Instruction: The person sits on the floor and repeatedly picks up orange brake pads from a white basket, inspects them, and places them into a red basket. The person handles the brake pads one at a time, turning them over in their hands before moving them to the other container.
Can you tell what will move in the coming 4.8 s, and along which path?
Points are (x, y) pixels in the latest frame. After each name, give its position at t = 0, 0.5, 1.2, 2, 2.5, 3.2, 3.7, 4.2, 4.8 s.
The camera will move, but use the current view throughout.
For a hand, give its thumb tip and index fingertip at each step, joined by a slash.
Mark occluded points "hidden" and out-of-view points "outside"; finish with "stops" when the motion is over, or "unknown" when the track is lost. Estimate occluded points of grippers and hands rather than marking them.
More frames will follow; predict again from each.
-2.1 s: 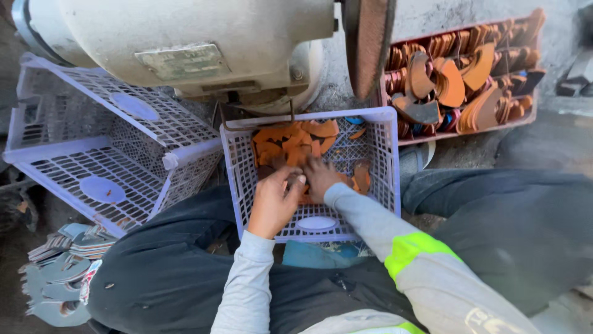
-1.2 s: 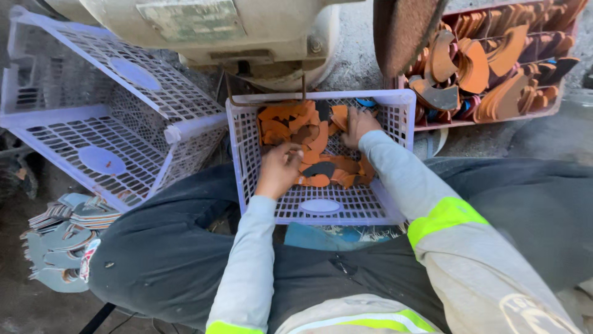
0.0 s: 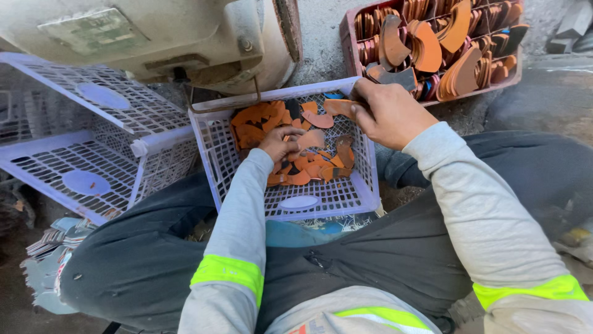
curved orange brake pad: (343, 109) (310, 128) (271, 179) (275, 159) (282, 140) (282, 156) (265, 159) (256, 165) (274, 145)
curved pale orange brake pad: (309, 140) (312, 152) (269, 180) (268, 166) (270, 161) (279, 158) (263, 161) (254, 167) (273, 147)
left hand: (302, 145)/(307, 132) (283, 134)/(297, 133) (248, 161)/(253, 140) (242, 148)/(248, 135) (240, 143)/(244, 142) (255, 144)/(256, 130) (240, 146)/(247, 121) (234, 153)/(245, 127) (243, 140)/(253, 122)
right hand: (356, 107)/(361, 99) (317, 144)/(317, 128) (281, 203)/(278, 181) (290, 172)/(287, 158) (297, 154)/(303, 149) (282, 170)/(283, 148) (281, 182)/(279, 165) (273, 193)/(269, 173) (289, 164)/(280, 150)

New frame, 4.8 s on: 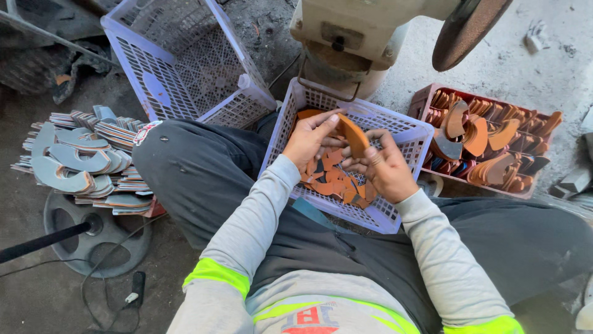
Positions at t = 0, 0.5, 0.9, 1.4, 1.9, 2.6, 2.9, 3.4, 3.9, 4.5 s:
curved orange brake pad: (355, 135) (337, 142) (338, 143) (353, 129) (364, 134) (348, 157) (346, 160) (333, 143) (300, 112) (300, 82)
curved pale orange brake pad: (353, 136) (336, 143) (337, 144) (351, 131) (366, 134) (349, 158) (347, 161) (362, 147) hidden hidden
left hand: (333, 119)/(342, 113) (324, 119)/(338, 118) (328, 120)/(342, 120) (353, 135)/(353, 112) (367, 142)/(364, 115) (347, 131)/(349, 128) (343, 135)/(344, 136) (334, 119)/(336, 117) (312, 85)/(313, 79) (310, 79)/(306, 69)
right hand: (365, 152)/(359, 141) (357, 166)/(349, 147) (353, 164)/(347, 150) (350, 168)/(355, 151) (353, 156)/(361, 139) (352, 157)/(352, 147) (349, 159)/(350, 150) (374, 143)/(367, 140) (356, 175)/(357, 166) (327, 168)/(339, 160)

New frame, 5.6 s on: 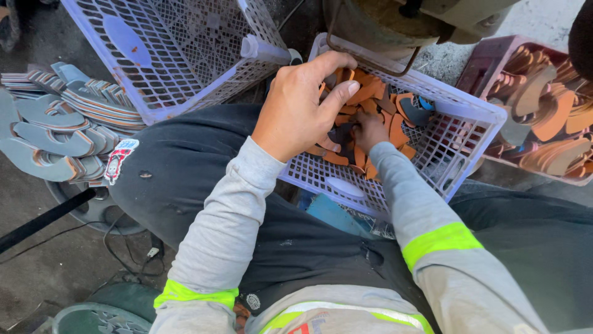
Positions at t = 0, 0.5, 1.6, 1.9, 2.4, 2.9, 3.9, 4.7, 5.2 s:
curved orange brake pad: (345, 78) (349, 83) (357, 158) (361, 157) hidden hidden hidden hidden hidden
orange brake pad with dark brown back: hidden (371, 110) (398, 138) (394, 143) (445, 136) (418, 142) (405, 154) (413, 136) (410, 136)
left hand: (355, 84)/(351, 61) (359, 90)/(354, 72) (385, 131)/(396, 97) (394, 119)/(403, 106) (383, 127)/(366, 104) (403, 149)/(400, 123) (352, 114)/(345, 80) (330, 109)/(323, 105) (330, 115)/(329, 109)
right hand: (354, 126)/(353, 116) (353, 140)/(361, 112) (384, 174)/(405, 146) (384, 174)/(405, 155) (438, 165)/(455, 149) (422, 173)/(430, 144) (412, 175)/(416, 153) (409, 148)/(421, 138) (413, 144)/(420, 135)

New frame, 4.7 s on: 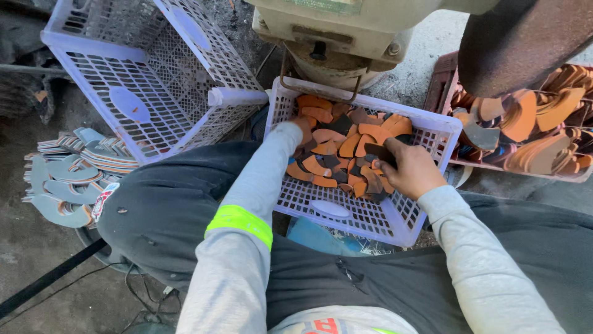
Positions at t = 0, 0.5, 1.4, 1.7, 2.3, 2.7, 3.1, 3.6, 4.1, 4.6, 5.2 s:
orange brake pad with dark brown back: (381, 154) (380, 154) (351, 154) (277, 107) (223, 113) (252, 117) (278, 123) (286, 142) (312, 162) (330, 169) (333, 157)
brown brake pad with orange edge: hidden hidden (341, 172) (268, 123) (214, 131) (241, 137) (269, 135) (284, 146) (309, 164) (327, 168) hidden
curved orange brake pad: hidden hidden hidden hidden hidden hidden hidden (334, 138) (340, 164) (333, 171) (335, 157)
left hand: (311, 137)/(306, 135) (311, 142)/(311, 137) (336, 152)/(340, 141) (255, 108)/(261, 93) (196, 113)/(201, 94) (225, 119)/(230, 101) (246, 112)/(259, 104) (277, 113)/(293, 102) (316, 134)/(325, 119) (324, 141)/(338, 124) (321, 128)/(334, 126)
right hand: (379, 165)/(389, 155) (383, 161)/(389, 152) (352, 175)/(349, 149) (342, 151)/(344, 145) (308, 172)/(300, 154) (291, 151)/(292, 142) (277, 146)/(279, 134) (347, 155)/(336, 125) (338, 191)/(346, 160) (331, 200)/(341, 162) (345, 190)/(333, 155)

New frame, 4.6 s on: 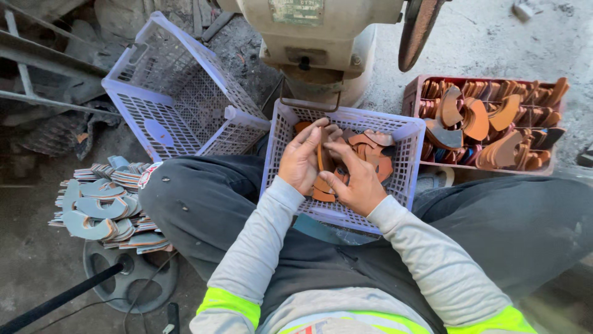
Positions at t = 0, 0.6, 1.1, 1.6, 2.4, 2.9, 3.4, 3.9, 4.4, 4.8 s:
orange brake pad with dark brown back: (321, 153) (324, 151) (328, 147) (336, 143) (352, 169) (335, 132) (328, 141) (332, 141) (351, 137) (343, 145)
curved orange and brown brake pad: hidden hidden hidden hidden hidden (330, 129) (326, 142) (329, 143) (320, 165) (341, 146)
left hand: (314, 131)/(325, 121) (313, 133)/(324, 134) (317, 128)/(323, 121) (310, 134)/(309, 133) (315, 164)/(299, 151) (333, 140)/(331, 115) (318, 129)/(324, 115) (319, 126)/(327, 117) (326, 119)/(331, 114) (336, 129)/(339, 122)
right hand: (323, 175)/(328, 144) (333, 166)/(322, 143) (335, 165)/(326, 138) (340, 162)/(345, 144) (356, 183)/(357, 165) (341, 155)/(345, 136) (332, 165)/(334, 138) (340, 166)/(335, 144) (353, 146)/(357, 139) (346, 151)/(347, 143)

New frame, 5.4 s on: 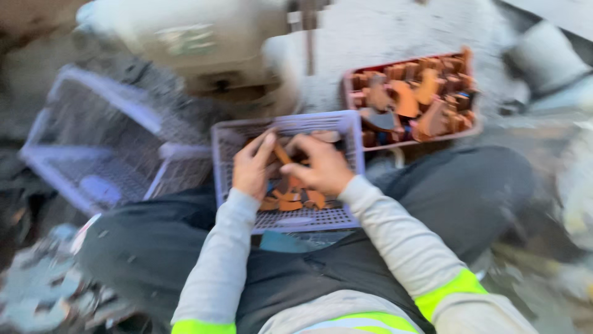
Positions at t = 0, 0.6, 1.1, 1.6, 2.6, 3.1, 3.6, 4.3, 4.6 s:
orange brake pad with dark brown back: (282, 154) (316, 145) (381, 88) (377, 90) (336, 135) (343, 130) (334, 135) (329, 127) (330, 124)
curved orange and brown brake pad: (280, 155) (313, 146) hidden hidden hidden hidden hidden hidden hidden
curved grey brake pad: hidden hidden hidden hidden hidden hidden hidden (296, 155) (274, 173)
left hand: (269, 140)/(274, 134) (305, 141)/(305, 130) (295, 153)/(296, 143) (271, 148)/(266, 140) (290, 170)/(284, 168) (324, 162)/(325, 157) (289, 140)/(279, 145) (278, 162)/(278, 148) (262, 172)/(261, 164)
right hand: (285, 170)/(292, 154) (325, 159)/(332, 149) (374, 98)/(384, 90) (381, 81)/(383, 74) (343, 150)/(344, 134) (345, 138)/(349, 130) (341, 153)/(342, 144) (334, 133)/(337, 127) (336, 131)/(341, 124)

